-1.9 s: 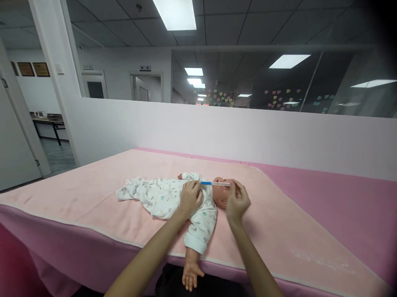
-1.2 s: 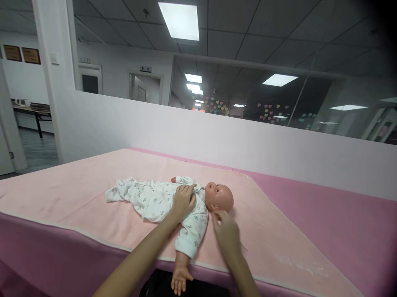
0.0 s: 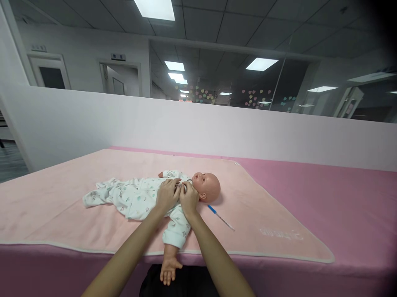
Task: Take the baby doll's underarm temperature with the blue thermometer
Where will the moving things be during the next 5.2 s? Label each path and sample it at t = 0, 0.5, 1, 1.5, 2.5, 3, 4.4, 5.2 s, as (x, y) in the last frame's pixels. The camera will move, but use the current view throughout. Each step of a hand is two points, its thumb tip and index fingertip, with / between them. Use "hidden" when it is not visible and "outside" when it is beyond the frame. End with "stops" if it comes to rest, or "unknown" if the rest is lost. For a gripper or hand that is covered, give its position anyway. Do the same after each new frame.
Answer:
left hand: (180, 186)/(182, 181) (179, 187)/(182, 178) (178, 187)/(183, 180) (177, 188)/(182, 181) (177, 185)/(180, 180) (176, 183)/(179, 178) (170, 188)/(175, 183) (171, 191)/(174, 185)

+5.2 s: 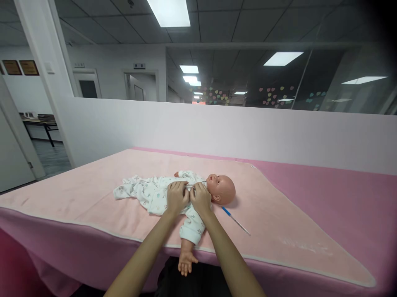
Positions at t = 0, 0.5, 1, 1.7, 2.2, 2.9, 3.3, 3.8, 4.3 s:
left hand: (186, 189)/(189, 184) (186, 189)/(189, 187) (185, 189)/(188, 186) (185, 190)/(188, 185) (184, 191)/(188, 186) (186, 188)/(187, 187) (171, 187)/(172, 187) (174, 192)/(176, 189) (170, 191)/(173, 188)
right hand: (194, 188)/(193, 189) (195, 187)/(193, 187) (194, 187)/(193, 187) (194, 186)/(193, 187) (194, 187)/(193, 187) (195, 187)/(193, 187) (200, 187)/(196, 183) (193, 189)/(187, 186) (176, 188)/(174, 191)

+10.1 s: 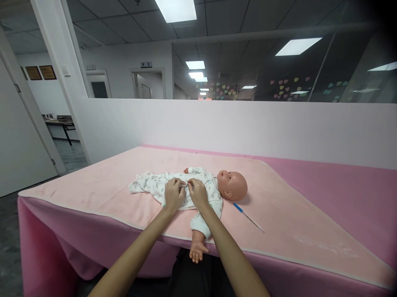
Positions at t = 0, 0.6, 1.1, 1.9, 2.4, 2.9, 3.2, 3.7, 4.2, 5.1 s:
blue-tipped thermometer: (248, 217) (248, 217) (248, 217) (250, 218) (258, 213) (249, 214) (253, 208) (275, 135) (226, 169) (246, 155)
right hand: (190, 184)/(187, 184) (191, 183)/(188, 183) (191, 184)/(188, 184) (262, 220)/(263, 226) (262, 202)/(264, 206) (246, 203)/(245, 219) (245, 200)/(247, 217) (253, 140)/(246, 160) (224, 163)/(224, 185) (241, 152)/(228, 175)

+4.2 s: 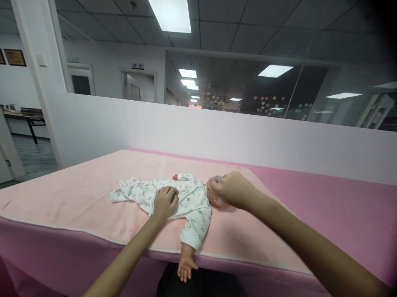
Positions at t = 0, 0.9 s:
blue-tipped thermometer: (218, 180) (237, 167)
right hand: (217, 174)/(216, 195) (232, 163)/(219, 185)

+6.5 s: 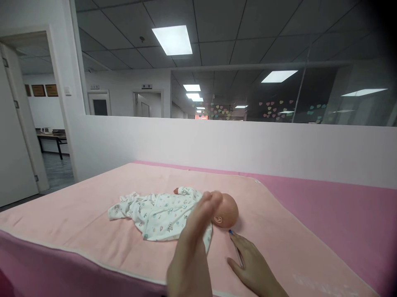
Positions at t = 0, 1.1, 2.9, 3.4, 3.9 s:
right hand: (233, 258)/(232, 234) (193, 205)/(190, 201) unknown

